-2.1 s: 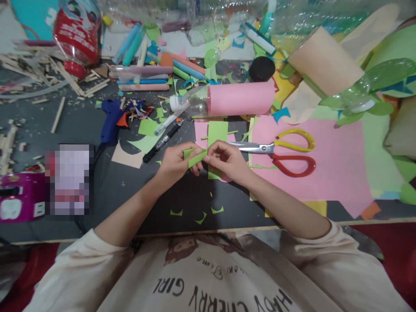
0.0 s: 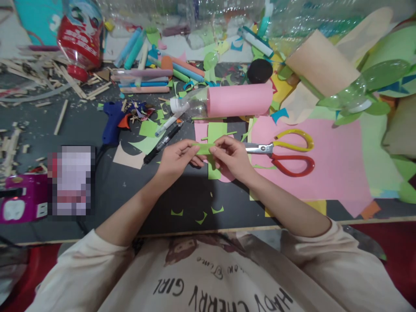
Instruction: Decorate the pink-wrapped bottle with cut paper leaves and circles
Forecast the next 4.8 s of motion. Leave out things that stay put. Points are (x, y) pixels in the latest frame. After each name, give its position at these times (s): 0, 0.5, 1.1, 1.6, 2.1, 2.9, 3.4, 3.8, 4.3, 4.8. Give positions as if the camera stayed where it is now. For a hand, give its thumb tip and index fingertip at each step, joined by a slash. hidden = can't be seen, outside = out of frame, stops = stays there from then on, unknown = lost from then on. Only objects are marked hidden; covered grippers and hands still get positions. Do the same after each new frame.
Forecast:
folded green paper strip: (204, 149) (205, 149) (207, 148) (204, 158) (204, 153) (205, 164) (204, 163) (201, 157) (206, 150) (203, 156)
left hand: (205, 145)/(201, 151) (206, 147)/(201, 150) (208, 146)/(201, 149) (208, 154)/(204, 160) (203, 153)/(201, 160) (201, 160)/(200, 165) (198, 158)/(196, 163) (198, 148)/(192, 154) (198, 150)/(197, 139) (200, 149)/(200, 151)
right hand: (208, 148)/(216, 153) (209, 147)/(215, 150) (213, 145)/(215, 147) (206, 154)/(211, 156) (206, 153)/(212, 157) (205, 159)/(208, 161) (204, 157)/(209, 159) (197, 164)/(204, 160) (205, 153)/(212, 156) (197, 164)/(212, 163)

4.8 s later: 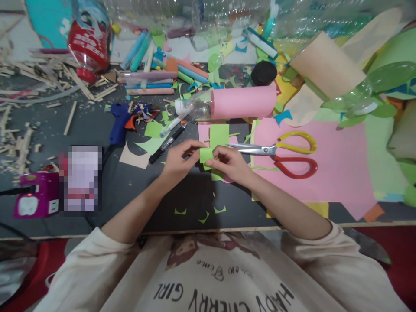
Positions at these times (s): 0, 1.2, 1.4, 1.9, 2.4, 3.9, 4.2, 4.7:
folded green paper strip: (206, 157) (208, 146) (211, 144) (217, 140) (212, 136) (205, 137) (206, 136) (208, 141)
scissors with red and yellow handles: (276, 152) (276, 152) (276, 152) (276, 152) (276, 152) hidden (275, 153) (274, 167)
left hand: (203, 150)/(203, 151) (204, 150)/(202, 160) (206, 153)/(207, 163) (211, 162)/(216, 160) (206, 158)/(211, 145) (204, 157)/(209, 136) (205, 157)/(210, 137) (205, 160)/(211, 140)
right hand: (201, 165)/(215, 164) (210, 155)/(205, 133) (218, 145)/(208, 132) (218, 147)/(220, 119) (221, 146)/(221, 122) unknown

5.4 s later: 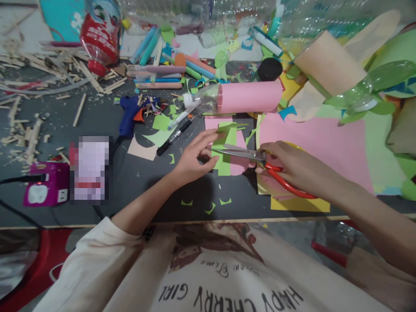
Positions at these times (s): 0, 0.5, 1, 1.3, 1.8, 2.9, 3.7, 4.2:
folded green paper strip: (220, 140) (220, 140) (219, 140) (219, 135) (209, 123) (221, 131) (217, 136) (216, 136)
scissors with red and yellow handles: (266, 157) (266, 156) (268, 158) (269, 158) (292, 150) (290, 147) stops
small green paper offcut: hidden hidden hidden (216, 159) (209, 148) (199, 177) stops
left hand: (214, 155)/(224, 139) (213, 155)/(224, 137) (213, 155)/(224, 137) (214, 154)/(223, 135) (206, 142)/(212, 127) (205, 143)/(216, 138) (210, 141)/(203, 135) (211, 143)/(207, 136)
right hand: (262, 165)/(259, 158) (259, 163)/(257, 157) (262, 163)/(258, 158) (265, 162)/(262, 159) (291, 157)/(286, 147) (217, 140)/(214, 135) (213, 146)/(217, 141) (221, 133)/(222, 144)

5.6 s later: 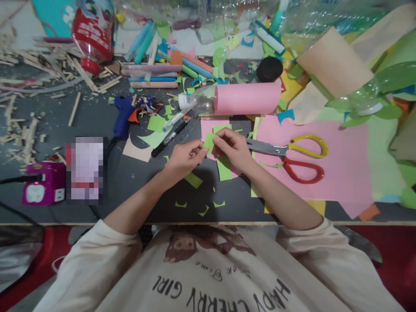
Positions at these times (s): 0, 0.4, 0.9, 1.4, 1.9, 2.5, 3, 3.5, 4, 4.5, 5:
folded green paper strip: (209, 143) (209, 141) (210, 143) (211, 143) (209, 143) (210, 142) (219, 134) (212, 148) (205, 153) stops
flat green paper rectangle: (226, 153) (226, 153) (226, 153) (226, 153) (226, 153) (226, 153) (229, 151) (229, 145) stops
left hand: (209, 149)/(201, 158) (207, 148)/(199, 160) (209, 147)/(199, 159) (210, 147)/(198, 161) (211, 151)/(205, 160) (210, 153)/(205, 159) (212, 156)/(214, 166) (226, 184)/(229, 177) (207, 181)/(209, 166) stops
right hand: (212, 138)/(217, 146) (214, 137)/(216, 145) (215, 137)/(217, 146) (216, 138)/(217, 147) (214, 137)/(217, 147) (216, 135)/(218, 146) (224, 126)/(225, 137) (213, 138)/(221, 149) (207, 148)/(206, 155) stops

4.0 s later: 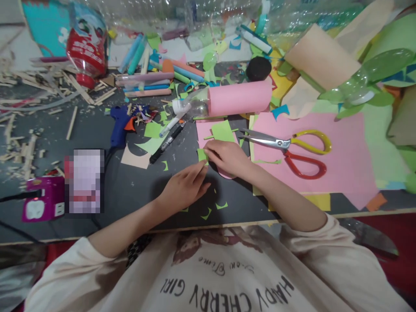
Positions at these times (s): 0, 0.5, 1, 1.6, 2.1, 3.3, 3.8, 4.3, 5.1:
black pen: (168, 142) (168, 142) (168, 142) (167, 142) (244, 120) (240, 163) (238, 163) stops
right hand: (205, 150)/(205, 157) (205, 151)/(204, 156) (206, 149)/(205, 154) (186, 133)/(176, 136) (219, 140)/(227, 147) (209, 161)/(211, 166) stops

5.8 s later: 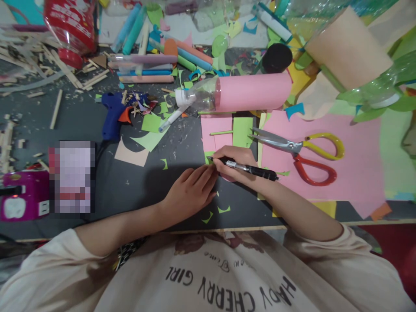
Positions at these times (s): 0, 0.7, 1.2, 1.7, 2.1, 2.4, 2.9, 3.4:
black pen: (245, 167) (251, 163) (252, 162) (255, 159) (257, 158) (257, 158) (241, 172) (237, 174)
right hand: (213, 160)/(214, 168) (219, 154)/(219, 162) (219, 154)/(221, 161) (223, 155)/(226, 161) (223, 156)/(228, 161) (224, 155)/(228, 161) (215, 154)/(205, 153) (215, 152)/(206, 151)

